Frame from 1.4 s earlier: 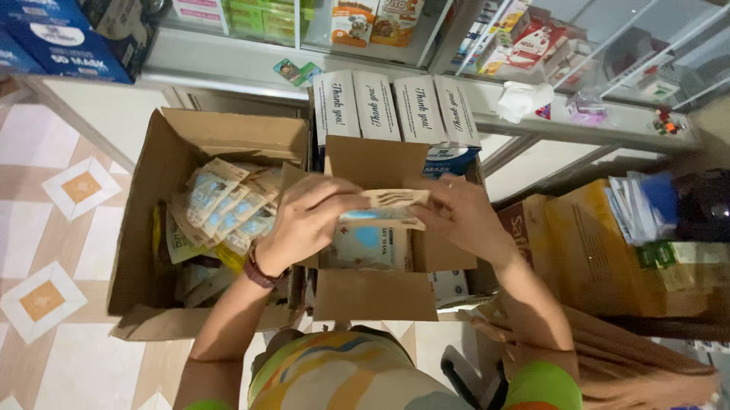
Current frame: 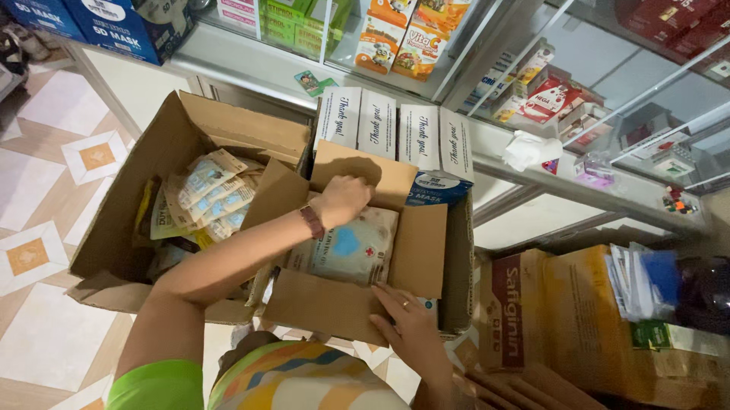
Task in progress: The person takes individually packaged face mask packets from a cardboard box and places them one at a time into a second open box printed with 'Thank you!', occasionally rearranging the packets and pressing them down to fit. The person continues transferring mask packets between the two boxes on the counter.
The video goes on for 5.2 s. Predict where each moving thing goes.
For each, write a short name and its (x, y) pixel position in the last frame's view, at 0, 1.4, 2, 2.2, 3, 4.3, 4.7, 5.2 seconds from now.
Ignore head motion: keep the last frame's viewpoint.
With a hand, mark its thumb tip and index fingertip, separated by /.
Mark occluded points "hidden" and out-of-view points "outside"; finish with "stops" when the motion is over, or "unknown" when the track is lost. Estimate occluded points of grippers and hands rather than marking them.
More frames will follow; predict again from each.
beige mask packet with blue heart: (352, 244) (336, 256) (336, 256) (336, 256) (336, 256) hidden hidden hidden
beige mask packet with blue heart: hidden (196, 163) (165, 126) (236, 148) (337, 233) (342, 251) stops
beige mask packet with blue heart: hidden hidden hidden hidden hidden hidden (209, 188) (198, 176)
left hand: (359, 201)/(363, 197) (221, 188)/(203, 162) (151, 170)/(124, 152) (202, 193)/(189, 175) (316, 196)/(337, 185) (198, 161)/(199, 152) (233, 204)/(213, 176) (198, 189)/(195, 191)
right hand: (373, 318)/(376, 287) (323, 313)/(337, 287) (349, 278)/(347, 242) (348, 252)/(361, 209) (396, 287)/(423, 261) (331, 308)/(351, 283) (335, 305)/(357, 282) (331, 313)/(354, 289)

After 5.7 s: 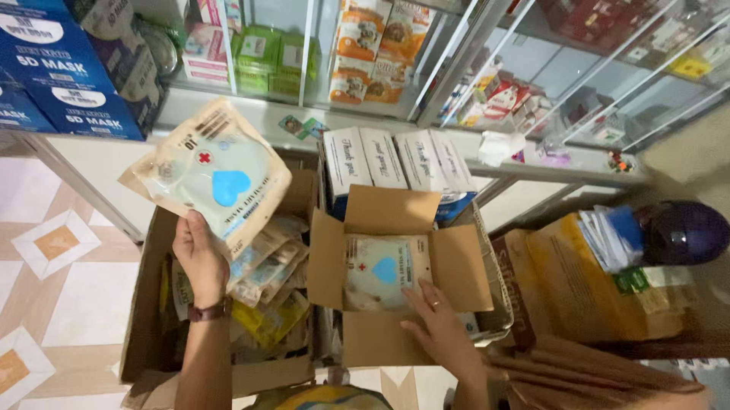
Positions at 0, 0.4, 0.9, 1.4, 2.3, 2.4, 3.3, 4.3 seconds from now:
beige mask packet with blue heart: (213, 177) (347, 213) (406, 246) (374, 265) (383, 263) (381, 263) (384, 271) (393, 264)
left hand: (191, 215)/(207, 212) (298, 224)/(305, 211) (374, 225)/(386, 209) (373, 229)/(376, 226) (376, 289)/(384, 251) (376, 294)/(382, 255) (372, 280)/(374, 255) (236, 223)/(234, 216)
right hand: (405, 323)/(407, 289) (431, 287)/(450, 245) (408, 317)/(403, 290) (429, 340)/(420, 313) (401, 299)/(399, 265) (391, 294)/(395, 254) (387, 314)/(401, 289) (401, 297)/(409, 278)

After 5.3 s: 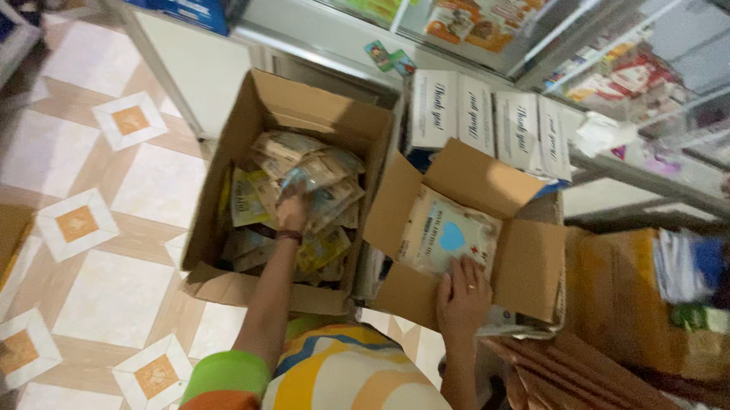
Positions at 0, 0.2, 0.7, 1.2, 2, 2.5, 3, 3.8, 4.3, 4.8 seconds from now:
beige mask packet with blue heart: (306, 178) (291, 167) (328, 147) (455, 240) (448, 239) (453, 238) (453, 240) (450, 248) stops
left hand: (307, 193)/(301, 175) (284, 182)/(280, 175) (298, 193)/(309, 175) (433, 268)/(440, 251) (430, 266)/(444, 257) (445, 276)/(468, 281) (353, 245)/(369, 225) (308, 194)/(313, 186) (285, 185)/(286, 179) (327, 218)/(317, 200)
right hand: (448, 274)/(456, 260) (449, 280)/(460, 264) (493, 287)/(498, 263) (505, 259)/(527, 234) (462, 267)/(470, 246) (462, 271)/(473, 244) (466, 277)/(468, 254) (415, 313)/(434, 288) (417, 303)/(433, 280) (412, 307)/(429, 286)

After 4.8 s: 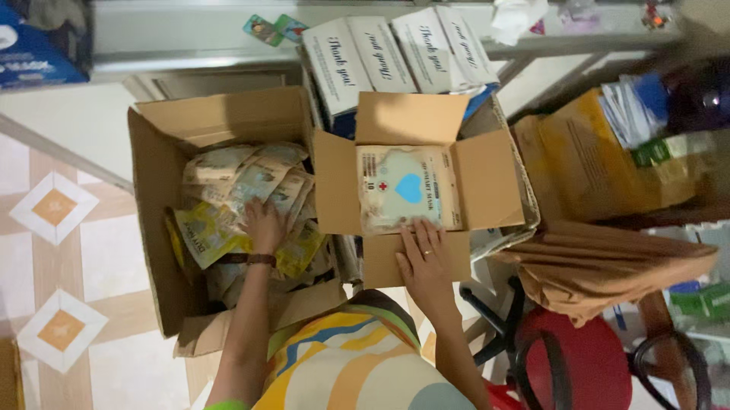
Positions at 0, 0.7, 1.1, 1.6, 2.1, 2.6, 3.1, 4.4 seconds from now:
beige mask packet with blue heart: hidden hidden hidden hidden (261, 181) (260, 175) (222, 154) (409, 176)
blue and white 'Thank you!' mask box: (408, 190) (411, 192) (413, 185) (421, 177) (410, 178) stops
left hand: (290, 209)/(273, 196) (371, 224)/(384, 208) (393, 228)/(394, 204) (400, 221)/(383, 203) (320, 210)/(319, 208) (286, 191)/(275, 182) (213, 193)/(207, 170) (352, 208)/(342, 183)
right hand: (399, 254)/(406, 228) (508, 230)/(514, 194) (436, 239)/(437, 201) (435, 220)/(436, 196) (493, 197)/(497, 185) (515, 221)/(520, 205) (490, 202)/(486, 191) (415, 161)/(388, 134)

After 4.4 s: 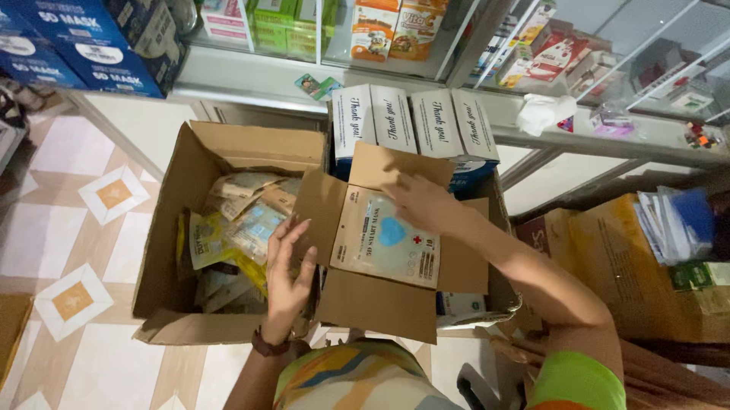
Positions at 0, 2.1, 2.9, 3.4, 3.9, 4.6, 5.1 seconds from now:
blue and white 'Thank you!' mask box: (387, 238) (387, 238) (389, 244) (389, 240) (388, 242) (384, 247) (376, 252)
right hand: (396, 223)/(376, 193) (342, 267)/(347, 229) (509, 283)/(489, 243) (416, 268)/(415, 243) (444, 282)/(419, 247) (421, 273)/(440, 248) (418, 278)/(431, 260)

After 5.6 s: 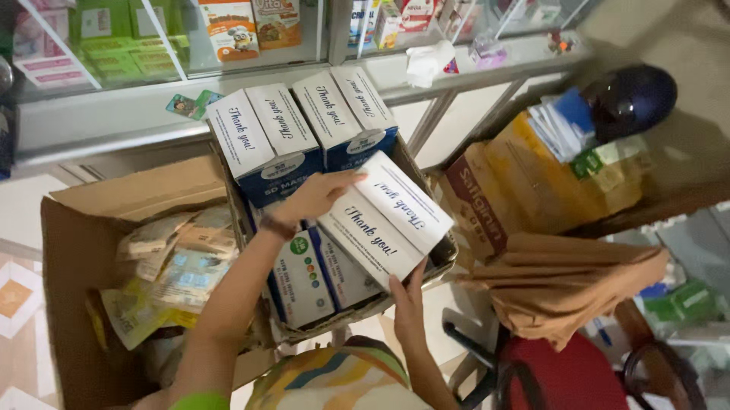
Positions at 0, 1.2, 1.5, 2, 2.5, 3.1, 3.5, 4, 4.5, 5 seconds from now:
blue and white 'Thank you!' mask box: (386, 219) (391, 168) stops
blue and white 'Thank you!' mask box: hidden hidden hidden outside outside outside outside (307, 193) (312, 198) (307, 215)
left hand: (346, 189)/(363, 174) (264, 150)/(252, 131) (119, 170)/(91, 163) outside outside outside outside (280, 286)/(250, 250) (310, 273)/(274, 251) (312, 259)/(277, 228)
right hand: (392, 277)/(419, 248) (359, 262)/(355, 228) (324, 262)/(320, 227) (271, 247)/(284, 223) (110, 186)/(99, 177) outside (166, 214)/(160, 171) (376, 249)/(372, 227) (367, 244)/(373, 233) (369, 245)/(368, 220)

